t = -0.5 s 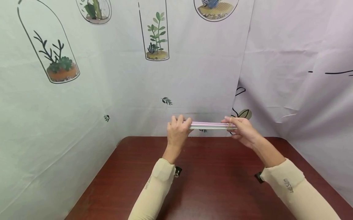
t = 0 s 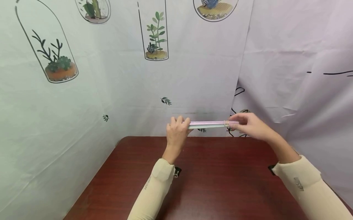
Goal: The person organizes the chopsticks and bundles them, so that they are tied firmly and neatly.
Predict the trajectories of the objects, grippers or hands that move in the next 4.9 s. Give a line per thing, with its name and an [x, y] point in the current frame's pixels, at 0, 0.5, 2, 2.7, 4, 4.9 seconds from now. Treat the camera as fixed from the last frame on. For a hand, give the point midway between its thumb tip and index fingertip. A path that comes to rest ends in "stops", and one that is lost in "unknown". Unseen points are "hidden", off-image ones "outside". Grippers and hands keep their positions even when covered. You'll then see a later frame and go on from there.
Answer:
bundle of pastel chopsticks: [205, 124] [206, 127] [211, 127] [212, 128] [219, 130] [213, 129]
yellow rubber band: [227, 124] [228, 127] [232, 129] [229, 128] [222, 130] [212, 129]
left hand: [188, 126] [191, 129] [195, 126] [195, 127] stops
right hand: [228, 124] [225, 129] [231, 128] [227, 127] [222, 127] [223, 131]

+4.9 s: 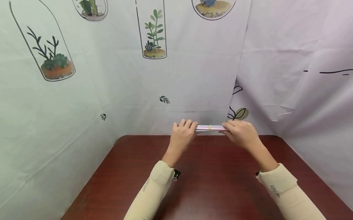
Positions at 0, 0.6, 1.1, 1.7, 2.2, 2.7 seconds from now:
bundle of pastel chopsticks: [211, 128] [210, 133] [208, 134] [207, 140] [205, 141] [205, 142]
yellow rubber band: [210, 128] [211, 133] [210, 134] [207, 140] [204, 140] [203, 142]
left hand: [195, 127] [197, 136] [195, 136] [191, 140] [190, 140] [190, 143]
right hand: [221, 129] [220, 135] [218, 136] [220, 143] [218, 143] [217, 143]

